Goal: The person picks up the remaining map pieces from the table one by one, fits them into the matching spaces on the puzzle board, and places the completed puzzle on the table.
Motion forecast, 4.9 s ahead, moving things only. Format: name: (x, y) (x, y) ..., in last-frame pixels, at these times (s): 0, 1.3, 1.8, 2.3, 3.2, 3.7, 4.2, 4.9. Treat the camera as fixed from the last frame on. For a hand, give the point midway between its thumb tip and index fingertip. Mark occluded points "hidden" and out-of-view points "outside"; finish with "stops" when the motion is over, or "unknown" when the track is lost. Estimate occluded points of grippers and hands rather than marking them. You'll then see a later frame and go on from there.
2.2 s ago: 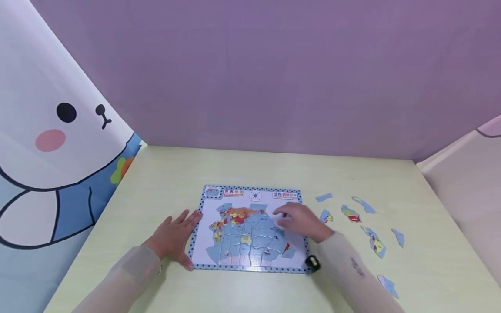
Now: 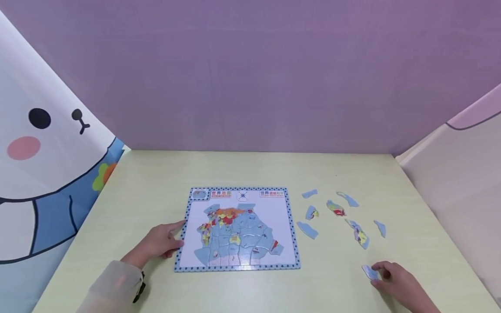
light blue ocean puzzle piece: (370, 272) (368, 273) (358, 268) stops
left hand: (181, 234) (183, 248) stops
right hand: (369, 277) (368, 277) (358, 271) (355, 266) (356, 246) (347, 235) (341, 232) (344, 224)

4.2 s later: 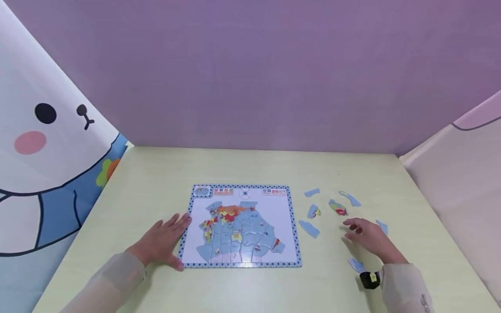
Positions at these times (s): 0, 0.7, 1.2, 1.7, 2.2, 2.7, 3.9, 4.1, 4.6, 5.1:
blue puzzle piece with yellow and red patch: (314, 211) (314, 211) (314, 211) (314, 211) (314, 211) (314, 211) (323, 226) (323, 224) (314, 231) (287, 242)
right hand: (343, 231) (346, 224) (367, 224) (378, 233) (362, 227) (318, 214) (317, 222) (318, 221) (314, 226) (292, 239)

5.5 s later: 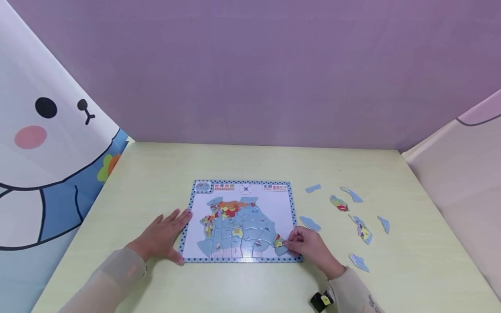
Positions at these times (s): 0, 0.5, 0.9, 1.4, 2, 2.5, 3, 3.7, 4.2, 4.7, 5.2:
light blue ocean puzzle piece: (359, 263) (359, 263) (359, 263) (359, 263) (359, 263) (359, 263) (359, 263) (359, 263) (357, 260) (354, 259) (334, 253)
blue puzzle piece with yellow and red patch: (282, 250) (282, 250) (276, 249) (269, 250) (272, 251) (310, 234) (326, 236) stops
right hand: (285, 244) (285, 251) (279, 253) (273, 254) (271, 249) (311, 233) (329, 235) (360, 238) (356, 262) (353, 261) (335, 253)

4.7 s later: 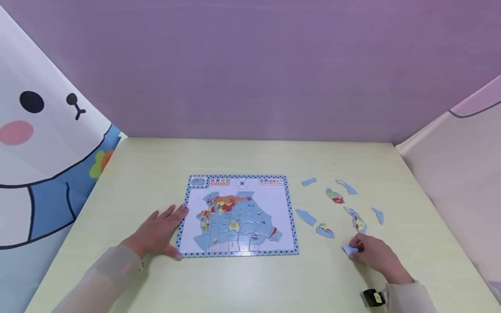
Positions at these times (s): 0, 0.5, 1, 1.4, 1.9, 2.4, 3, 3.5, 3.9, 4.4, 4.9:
light blue ocean puzzle piece: (350, 250) (330, 245) (305, 240) (288, 240) (275, 243) (270, 245) (267, 246) stops
right hand: (348, 253) (331, 245) (305, 239) (287, 238) (275, 242) (271, 242) (267, 243) stops

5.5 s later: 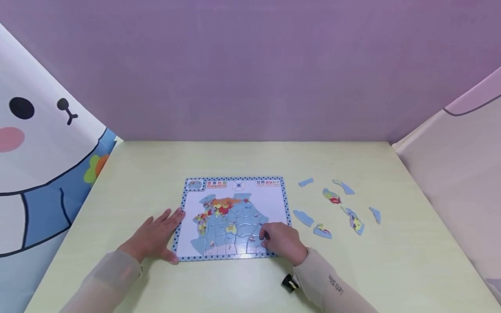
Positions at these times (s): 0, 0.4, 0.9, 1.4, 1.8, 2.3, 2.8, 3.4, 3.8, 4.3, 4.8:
green and red puzzle piece: (332, 197) (332, 197) (332, 197) (332, 197) (332, 196) (332, 196) (332, 197) (317, 197) (294, 201) (280, 202) (268, 202)
right hand: (260, 245) (263, 241) (313, 218) (337, 204) (332, 199) (331, 200) (332, 200) (320, 198) (297, 201) (281, 201) (270, 201)

